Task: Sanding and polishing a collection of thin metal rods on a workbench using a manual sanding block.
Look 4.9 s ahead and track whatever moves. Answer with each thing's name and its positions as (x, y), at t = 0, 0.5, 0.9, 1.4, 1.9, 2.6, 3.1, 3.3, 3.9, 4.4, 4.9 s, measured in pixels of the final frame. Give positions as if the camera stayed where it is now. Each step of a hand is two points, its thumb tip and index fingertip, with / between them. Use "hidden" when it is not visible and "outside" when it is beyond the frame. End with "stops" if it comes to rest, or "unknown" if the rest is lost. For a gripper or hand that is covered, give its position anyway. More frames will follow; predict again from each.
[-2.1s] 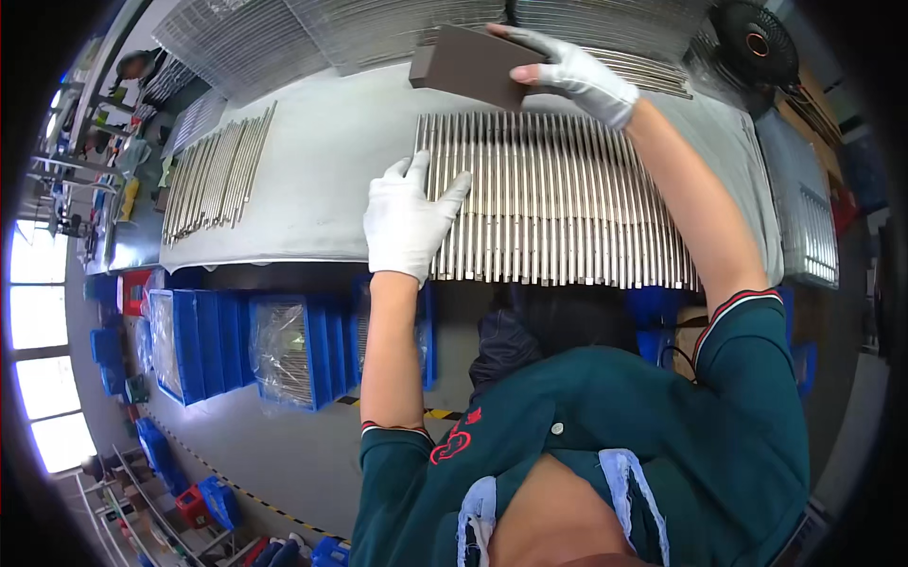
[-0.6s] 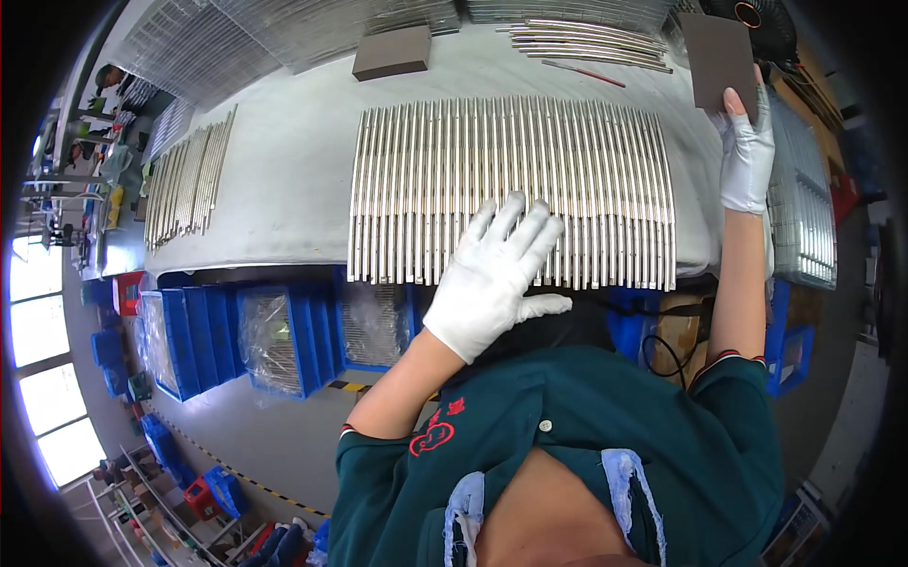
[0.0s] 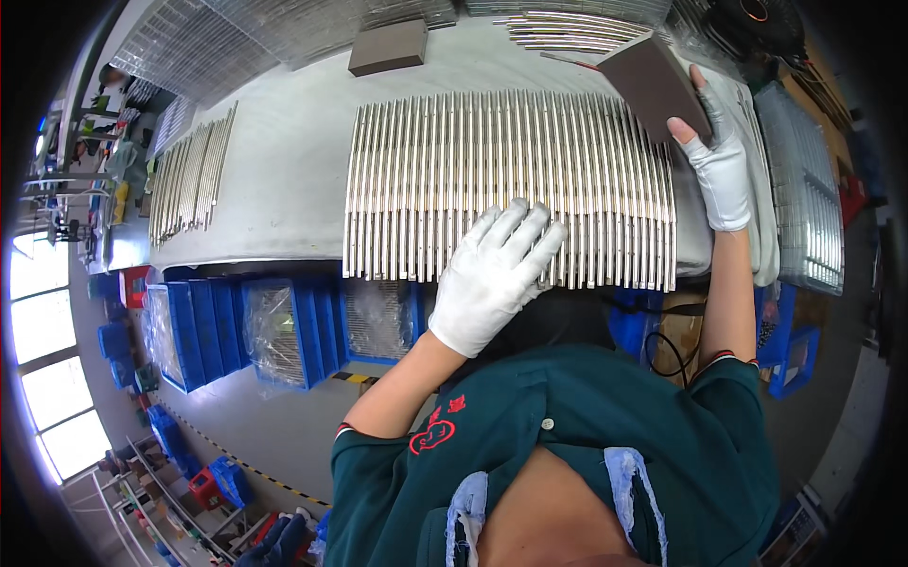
brown sanding block: (654, 88) (557, 146) (587, 146) (726, 86) (715, 83) (714, 86) (722, 89) (744, 99) (730, 97) (716, 92) (684, 102)
left hand: (537, 286)/(560, 224) (556, 293)/(561, 234) (556, 293)/(558, 233) (566, 318)/(568, 219) (595, 307)/(605, 210) (670, 299)/(687, 240) (636, 324)/(659, 234) (649, 329)/(677, 244) (640, 336)/(665, 244) (652, 298)/(667, 219) (643, 294)/(656, 234)
right hand: (668, 117)/(690, 68) (595, 162)/(563, 113) (624, 164)/(593, 117) (728, 110)/(761, 90) (717, 117)/(754, 91) (719, 121)/(756, 96) (725, 124)/(766, 103) (741, 126)/(781, 112) (733, 127)/(774, 110) (721, 126)/(757, 102) (689, 132)/(712, 89)

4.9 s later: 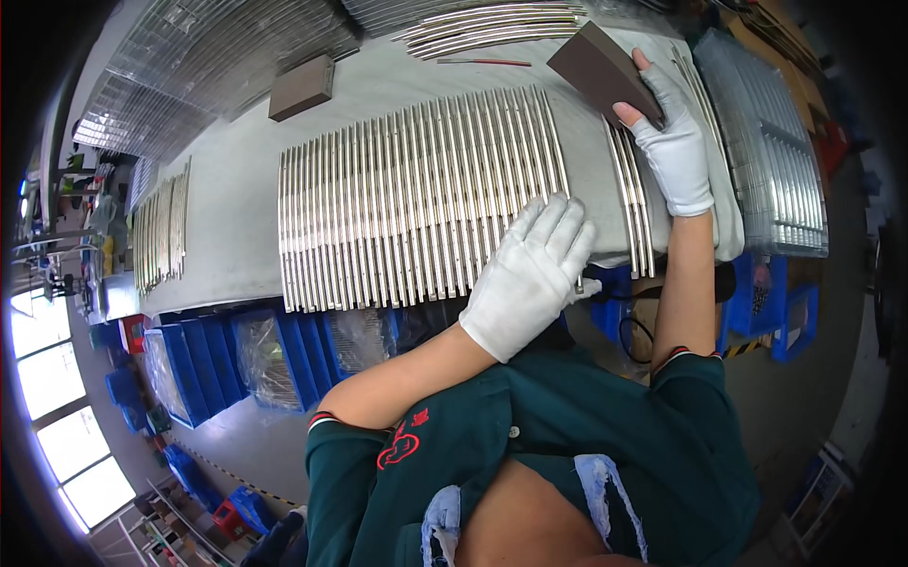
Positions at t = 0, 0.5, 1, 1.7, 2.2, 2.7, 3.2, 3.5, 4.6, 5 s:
brown sanding block: (603, 74) (565, 137) (606, 139) (468, 64) (608, 6) (630, 10) (623, 11) (615, 11) (627, 6) (625, 5)
left hand: (589, 287)/(590, 223) (598, 298)/(595, 236) (600, 296)/(594, 235) (594, 292)/(590, 225) (576, 317)/(572, 214) (638, 329)/(677, 238) unknown
right hand: (616, 105)/(633, 51) (605, 160)/(571, 108) (635, 162)/(610, 107) (494, 66)/(476, 28) outside outside outside outside (637, 5)/outside outside

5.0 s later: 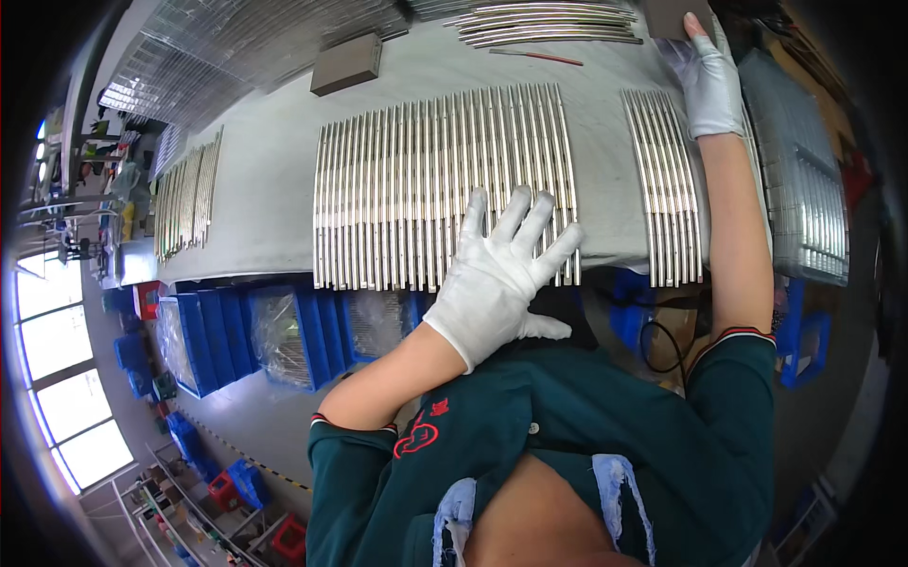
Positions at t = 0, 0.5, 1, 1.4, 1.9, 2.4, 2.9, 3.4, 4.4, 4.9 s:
brown sanding block: (675, 17) (659, 6) (651, 9) (647, 7) (642, 6) (647, 7) (646, 10) (648, 9) (665, 11) (661, 10)
row of thin metal rods: (470, 189) (468, 188) (477, 188) (484, 190) (479, 187) (457, 193) (490, 182) (466, 193) (483, 180) (498, 183)
right hand: (688, 10)/outside (671, 21)/(685, 3) (661, 21)/(680, 2) unknown

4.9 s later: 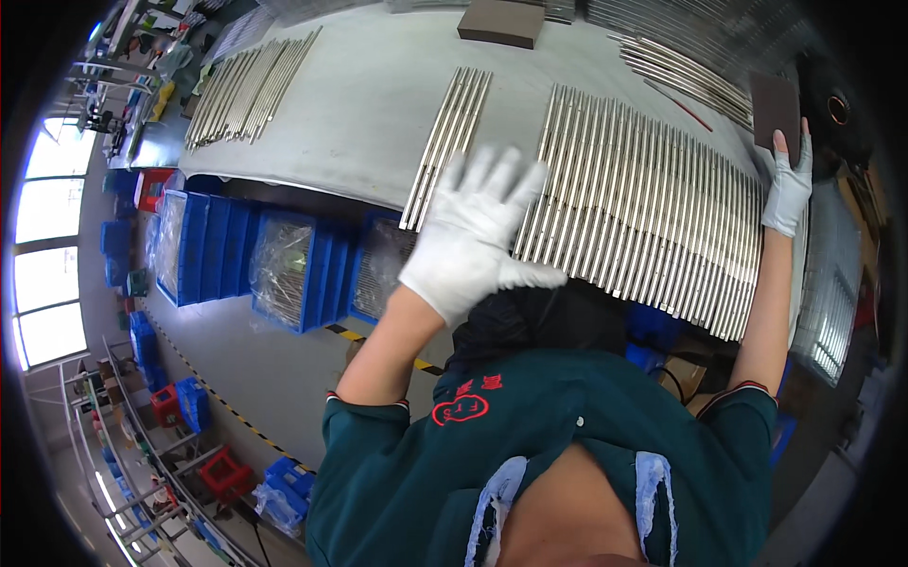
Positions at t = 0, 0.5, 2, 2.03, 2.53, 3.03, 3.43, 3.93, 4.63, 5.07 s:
brown sanding block: (776, 113) (774, 110) (612, 136) (600, 135) (557, 127) (621, 156) (557, 135) (602, 151) (633, 171) (557, 132)
left hand: (559, 283)/(537, 160) (546, 289)/(522, 170) (541, 287)/(544, 220) (541, 287)/(545, 220) (546, 285)/(552, 223) stops
right hand: (779, 129)/(800, 119) (777, 128)/(800, 118) (639, 175)/(628, 106) (627, 172)/(610, 105) (602, 164)/(570, 103) (652, 187)/(630, 126) (600, 171)/(569, 107) (623, 186)/(605, 116) (650, 212)/(647, 135) (604, 174)/(577, 106)

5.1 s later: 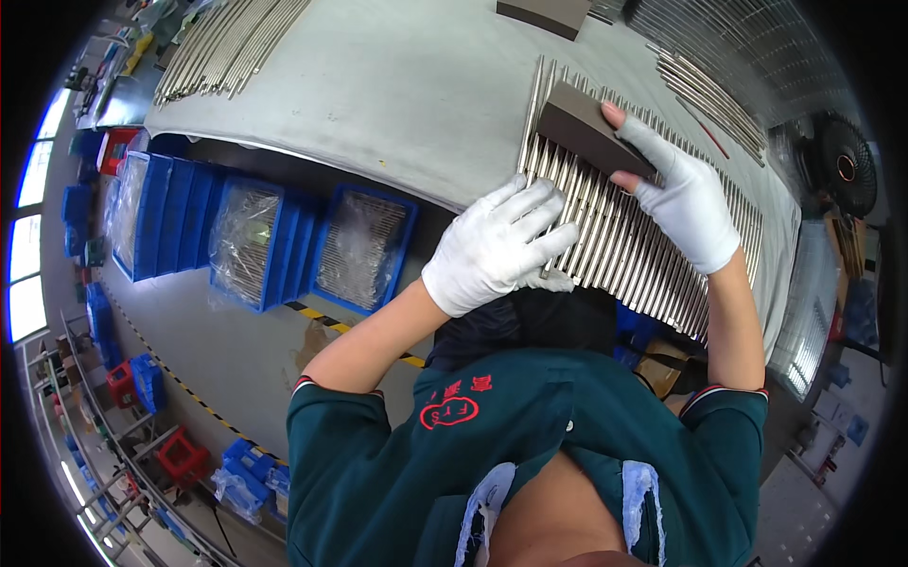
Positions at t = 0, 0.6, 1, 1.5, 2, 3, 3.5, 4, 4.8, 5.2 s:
brown sanding block: (590, 132) (627, 163) (657, 173) (521, 13) (517, 30) (623, 154) (649, 176) (698, 182) (578, 119) (671, 178)
left hand: (558, 287)/(572, 224) (556, 287)/(573, 226) (559, 284)/(569, 227) (546, 295)/(564, 213) (554, 291)/(543, 169) (528, 277)/(537, 179) (530, 278)/(539, 183) (550, 277)/(557, 179) (553, 287)/(560, 184) (529, 277)/(548, 191)
right hand: (628, 183)/(619, 111) (640, 197)/(637, 126) (670, 211)/(683, 143) (552, 38)/outside (551, 48)/(527, 5) (634, 183)/(617, 124) (657, 211)/(647, 144) (707, 224)/(723, 160) (615, 159)/(592, 97) (687, 212)/(692, 149)

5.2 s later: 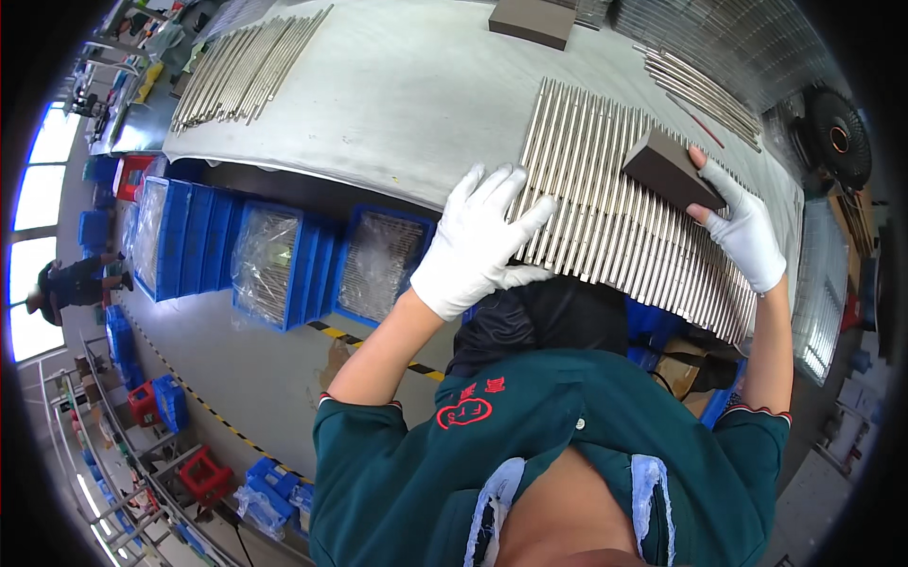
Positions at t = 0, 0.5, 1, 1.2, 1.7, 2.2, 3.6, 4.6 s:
brown sanding block: (671, 173) (643, 153) (605, 143) (573, 131) (756, 197) (812, 259) hidden hidden
row of thin metal rods: (634, 203) (633, 203) (633, 204) (634, 203) (650, 217) stops
left hand: (543, 279)/(555, 195) (534, 272)/(562, 228) (529, 268)/(559, 232) (528, 266)/(560, 230) (536, 295)/(550, 209) (560, 278)/(557, 185) outside outside
right hand: (690, 205)/(688, 142) (663, 192)/(660, 124) (627, 169)/(603, 109) (612, 165)/(586, 105) (748, 227)/(789, 191) (791, 281)/(830, 273) unknown

